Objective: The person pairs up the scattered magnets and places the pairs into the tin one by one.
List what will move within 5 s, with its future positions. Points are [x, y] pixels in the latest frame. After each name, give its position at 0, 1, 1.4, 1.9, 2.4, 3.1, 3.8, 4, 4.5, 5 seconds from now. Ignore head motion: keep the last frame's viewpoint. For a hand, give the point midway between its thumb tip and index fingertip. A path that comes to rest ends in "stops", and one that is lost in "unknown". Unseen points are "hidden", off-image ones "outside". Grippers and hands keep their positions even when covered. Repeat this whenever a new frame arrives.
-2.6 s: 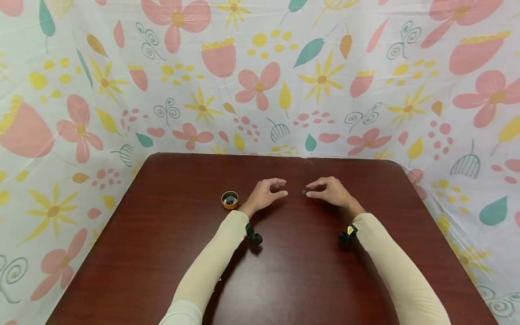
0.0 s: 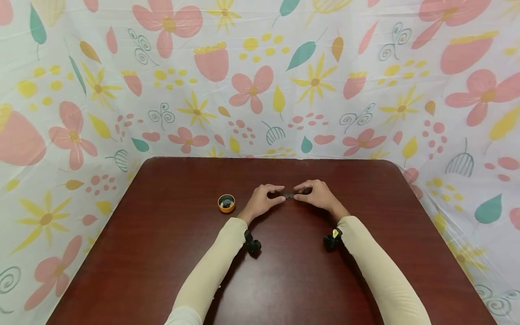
small dark round magnet: [291, 195] [286, 196] [285, 196] [285, 195] [290, 195] [296, 192] [294, 190] [289, 188] [267, 187] [236, 190]
small dark round magnet: [287, 195] [286, 197] [286, 197] [285, 196] [290, 196] [296, 193] [294, 191] [290, 189] [267, 188] [236, 190]
left hand: [292, 193] [238, 199] [235, 201] stops
right hand: [302, 193] [295, 189] [293, 194] [293, 196] [297, 193] [304, 192] [302, 190] [297, 189] [275, 187] [244, 190]

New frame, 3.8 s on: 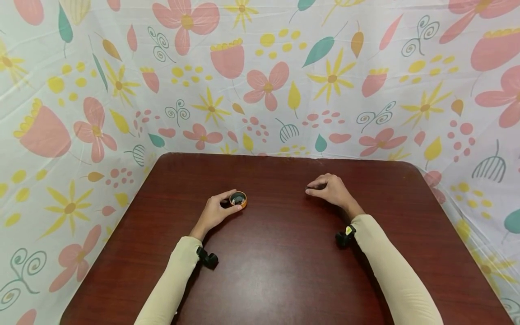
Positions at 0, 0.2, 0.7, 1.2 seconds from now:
small dark round magnet: [307, 190] [303, 188] [280, 186] [248, 187]
small dark round magnet: [307, 190] [303, 188] [280, 187] [248, 188]
right hand: [315, 190] [310, 189] [287, 187] [256, 188]

